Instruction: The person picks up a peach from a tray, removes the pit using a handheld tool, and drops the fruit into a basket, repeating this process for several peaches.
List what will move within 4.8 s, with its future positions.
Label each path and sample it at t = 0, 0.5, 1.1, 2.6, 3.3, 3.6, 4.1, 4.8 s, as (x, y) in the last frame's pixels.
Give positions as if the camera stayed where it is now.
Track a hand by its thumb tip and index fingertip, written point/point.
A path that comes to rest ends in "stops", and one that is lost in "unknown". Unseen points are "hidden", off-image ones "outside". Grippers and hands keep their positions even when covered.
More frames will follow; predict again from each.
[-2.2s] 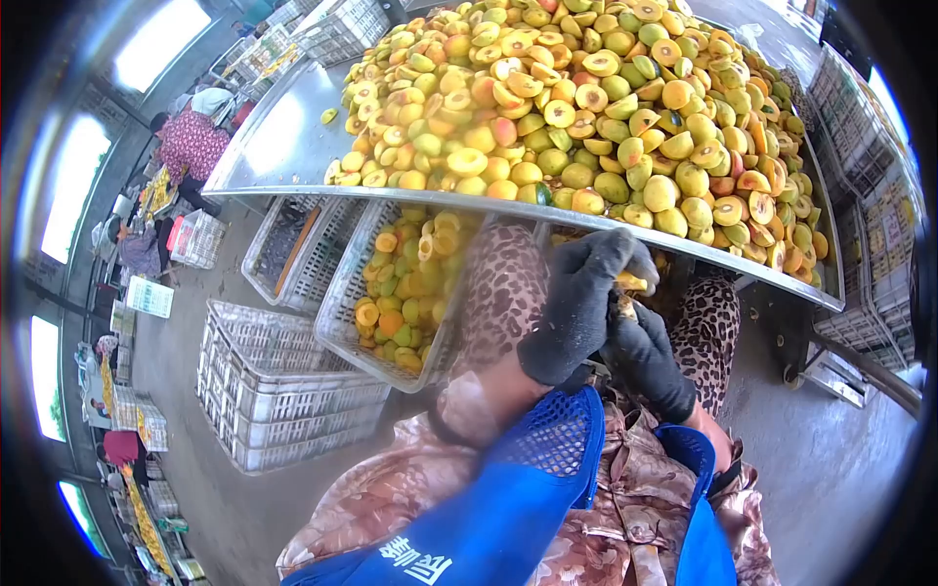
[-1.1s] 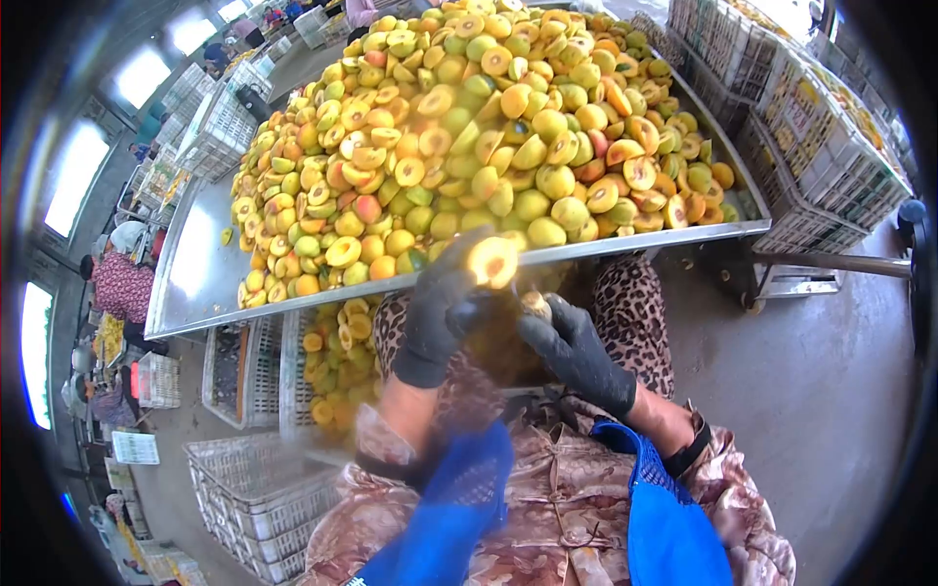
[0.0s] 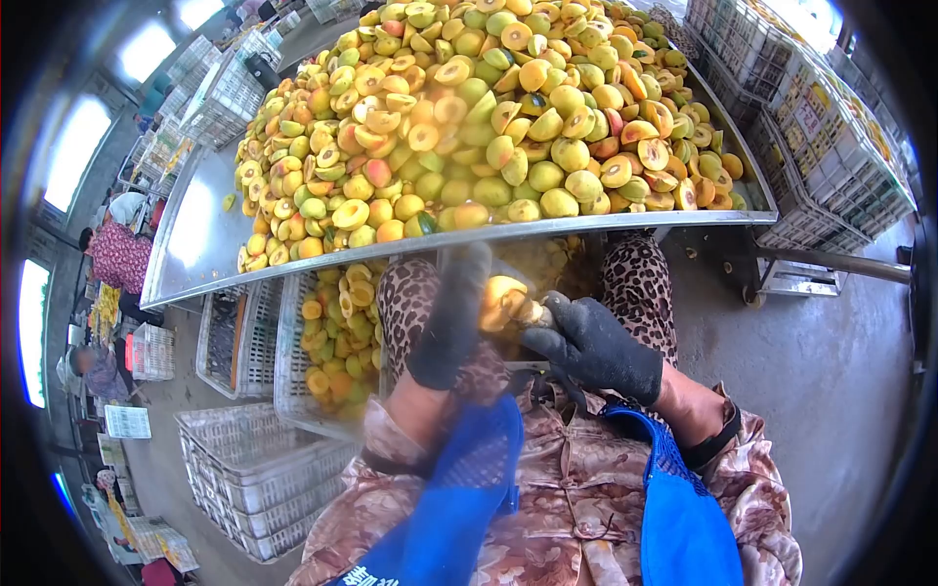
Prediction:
pitting tool with pale handle: (535, 314) (535, 324) (526, 300) (521, 338) (581, 293) (572, 267) (579, 247) (572, 258)
yellow peach half: (503, 303) (513, 310) (513, 274) hidden hidden hidden hidden hidden
yellow peach half: hidden hidden hidden hidden (494, 138) (544, 214) (568, 215) (561, 228)
left hand: (471, 244)/(517, 278) (494, 254)/(534, 287) (449, 232)/(522, 241) (358, 227)/(357, 217) (493, 140)/(489, 117) (537, 232)/(540, 187) (534, 194)/(567, 183) (510, 188)/(554, 195)
right hand: (526, 338)/(538, 331) (527, 343)/(521, 329) (510, 324)/(500, 297) (519, 364)/(526, 345) (572, 315)/(569, 307) (559, 288)/(563, 273) (563, 266)/(563, 241) (554, 280)/(557, 260)

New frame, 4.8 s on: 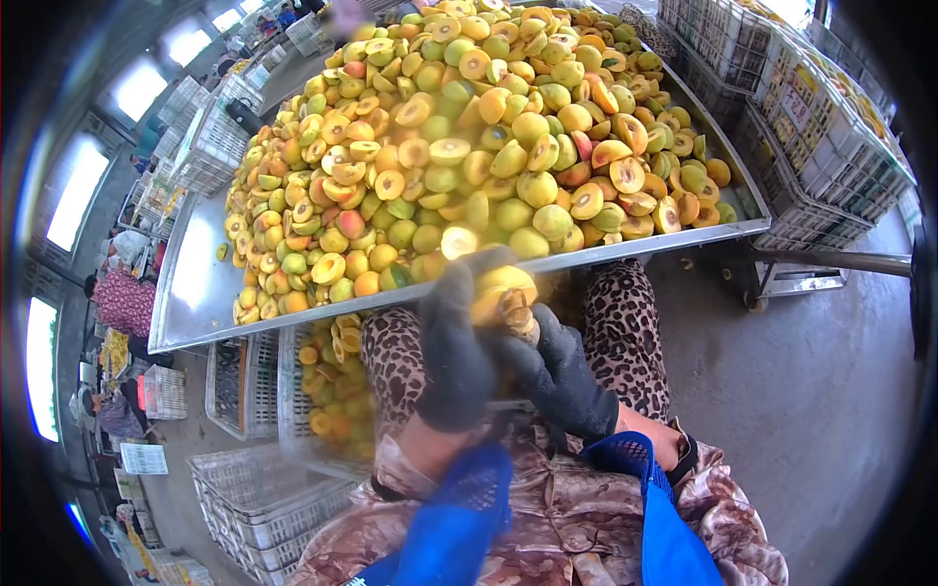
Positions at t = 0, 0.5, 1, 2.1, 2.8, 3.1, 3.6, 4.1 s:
pitting tool with pale handle: (522, 321) hidden hidden (484, 333) (502, 313) (498, 331) (520, 295) hidden
yellow peach half: (503, 294) (528, 319) (502, 395) hidden hidden hidden hidden hidden
orange peach half with dark center: (388, 185) hidden hidden (360, 183) (401, 239) (429, 257) (431, 280) (362, 309)
left hand: (441, 263)/(497, 257) (480, 290)/(517, 302) (484, 347)/(501, 365) (356, 198)/(345, 178) (389, 229)/(400, 215) (384, 249)/(421, 233) (377, 280)/(409, 266) (327, 311)/(341, 288)
right hand: (501, 347)/(507, 323) (511, 358)/(513, 323) (487, 415)/(477, 404) (477, 354)/(483, 354) (496, 338)/(502, 330) (494, 352)/(494, 339) (515, 317)/(521, 296) (485, 354)/(483, 344)

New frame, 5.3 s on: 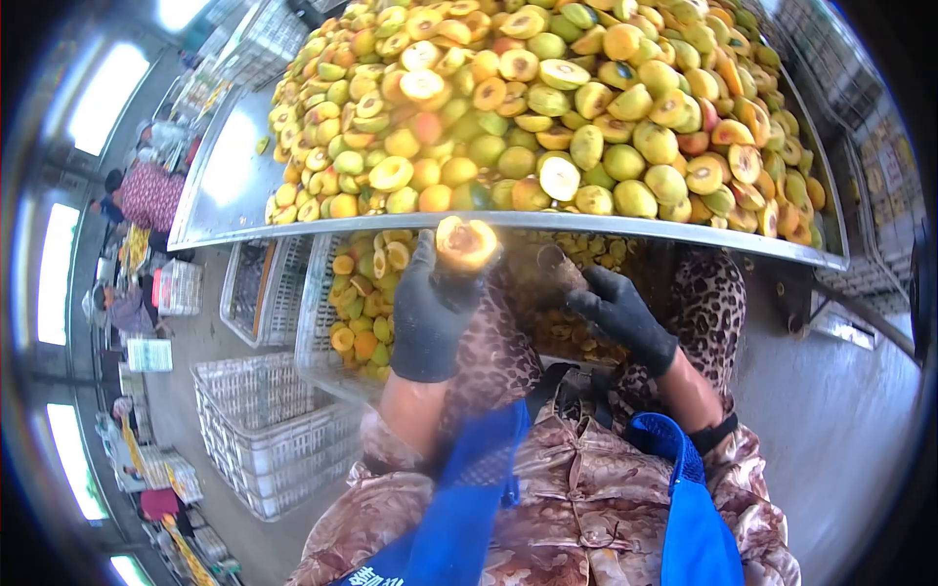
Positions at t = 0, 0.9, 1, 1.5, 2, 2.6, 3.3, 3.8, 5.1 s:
metal loop scraper tool: (561, 270) (573, 260) (571, 259) (563, 277) (569, 276) (581, 291) (592, 303) (564, 300) (565, 273)
orange peach half with dark center: (465, 245) (556, 231) (557, 230) (557, 245) (565, 249) (589, 255) (527, 242) (561, 267) (540, 251)
left hand: (432, 243)/(444, 225) (506, 207)/(549, 191) (508, 204)/(551, 191) (511, 202)/(557, 207) (518, 208)/(565, 215) (563, 212)/(594, 229) (467, 210)/(524, 200) (513, 219)/(570, 224) (497, 214)/(539, 209)
right hand: (563, 303)/(564, 293) (563, 280)/(577, 281) (562, 282)/(573, 283) (556, 302)/(570, 298) (560, 304)/(582, 298) (578, 308)/(567, 306) (588, 322)/(580, 314) (564, 318)/(555, 330) (565, 307)/(579, 290)

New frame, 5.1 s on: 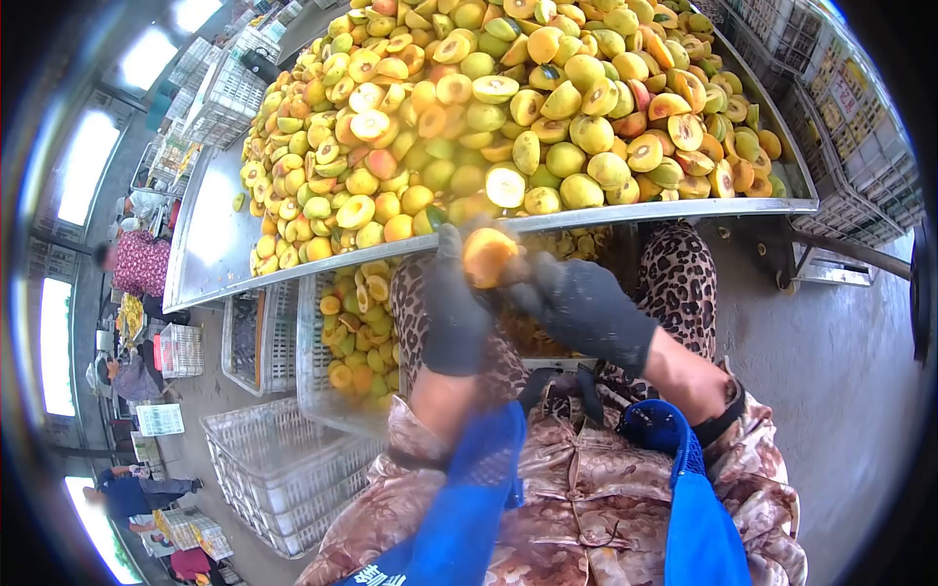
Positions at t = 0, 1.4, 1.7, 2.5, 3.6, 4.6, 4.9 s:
pitting tool with pale handle: hidden hidden hidden (520, 260) (549, 285) (540, 297) (551, 289)
pale yellow peach half: (504, 188) (504, 188) (504, 188) (448, 233) (552, 250) hidden hidden
left hand: (443, 231)/(483, 219) (346, 366)/(354, 361) (418, 220)/(413, 200) (409, 221)/(441, 197) (526, 214)/(555, 232) (334, 269)/(341, 261) (532, 146)/(517, 124)
right hand: (520, 304)/(533, 286) (542, 338)/(547, 328) (532, 328)/(539, 316) (520, 289)/(533, 277) (538, 314)/(538, 276) (547, 327)/(552, 315) (544, 322)/(548, 307)

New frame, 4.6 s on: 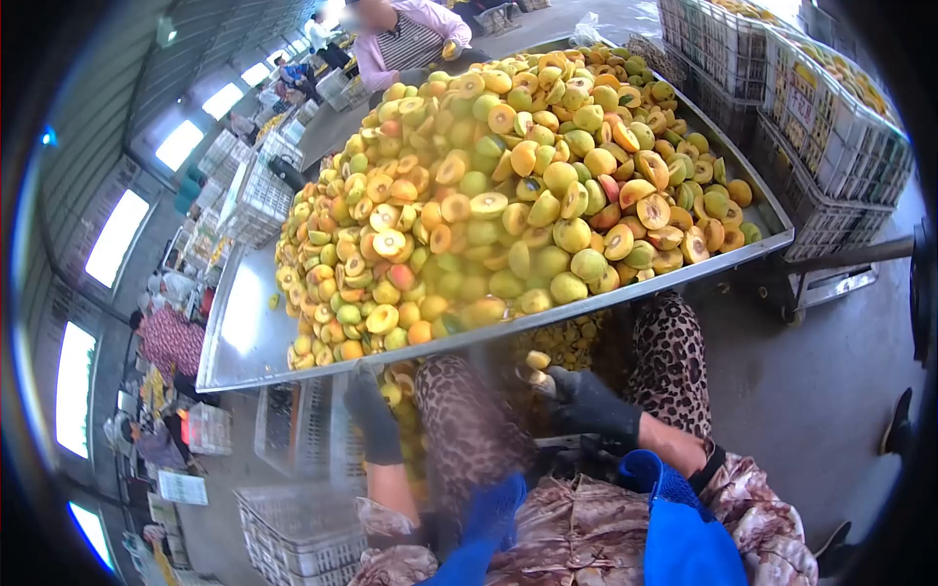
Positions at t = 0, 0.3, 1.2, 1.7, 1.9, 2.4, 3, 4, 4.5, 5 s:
pitting tool with pale handle: (538, 381) (545, 373) (542, 353) (536, 357) (540, 369) (530, 401) (552, 383) (526, 367) (514, 376) (500, 369)
yellow peach half: hidden hidden (525, 336) (523, 342) (529, 342) (517, 381) hidden hidden hidden hidden
yellow-green peach half: hidden hidden hidden hidden hidden hidden (455, 206) (434, 330) (458, 355) (473, 357)
left hand: (366, 366)/(372, 359) (520, 255)/(506, 238) (502, 323)/(521, 307) (498, 322)/(518, 314) (492, 315)/(533, 326) (493, 330)/(528, 363) (450, 214)/(451, 212) (403, 324)/(429, 303) (423, 345)/(451, 324) (424, 331)/(473, 325)
right hand: (545, 405)/(550, 395) (540, 400)/(544, 388) (536, 373)/(540, 361) (529, 377)/(537, 348) (528, 387)/(535, 367) (522, 425)/(506, 404) (553, 399)/(556, 393) (522, 378)/(529, 366) (508, 389)/(514, 381) (498, 389)/(489, 373)

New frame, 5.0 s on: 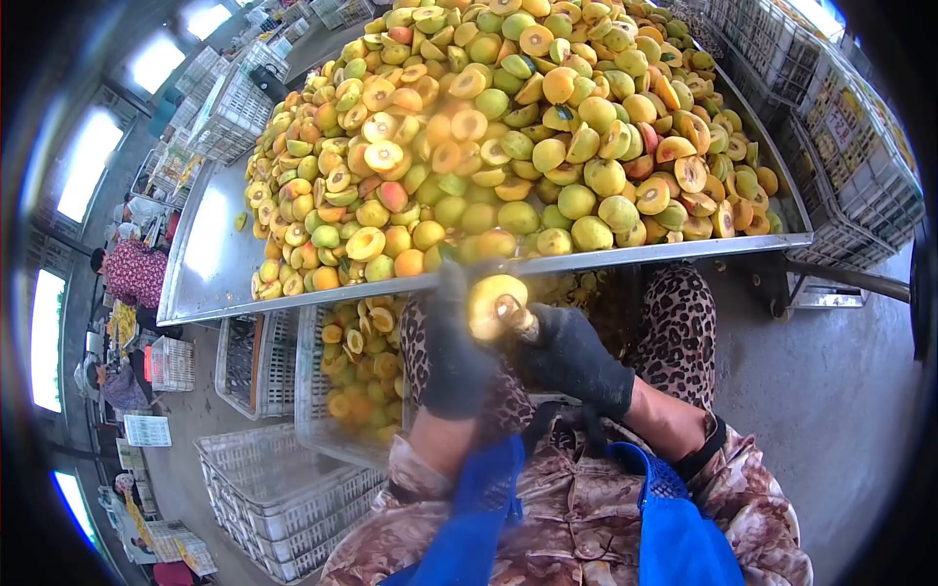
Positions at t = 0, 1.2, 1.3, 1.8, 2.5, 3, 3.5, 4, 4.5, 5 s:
pitting tool with pale handle: (520, 321) (557, 323) (548, 320) (534, 302) (541, 321) hidden hidden hidden hidden hidden
yellow-green peach half: (497, 305) (508, 306) (521, 293) (509, 286) (529, 304) (545, 359) (559, 469) (570, 455) (617, 536) (587, 456)
left hand: (438, 266)/(497, 264) (461, 271)/(509, 266) (476, 274)/(500, 258) (468, 270)/(510, 255) (495, 265)/(528, 276) (526, 324)/(549, 321) (547, 426)/(574, 415) (576, 421)/(593, 415) (626, 511)/(644, 474) (603, 413)/(616, 406)
right hand: (515, 344)/(506, 324) (529, 339)/(537, 327) (525, 335)/(538, 327) (512, 316)/(524, 307) (525, 332)/(523, 335) (517, 348)/(509, 342) (504, 437)/(490, 405) (513, 451)/(500, 423) (528, 443)/(525, 417) (528, 461)/(520, 432)

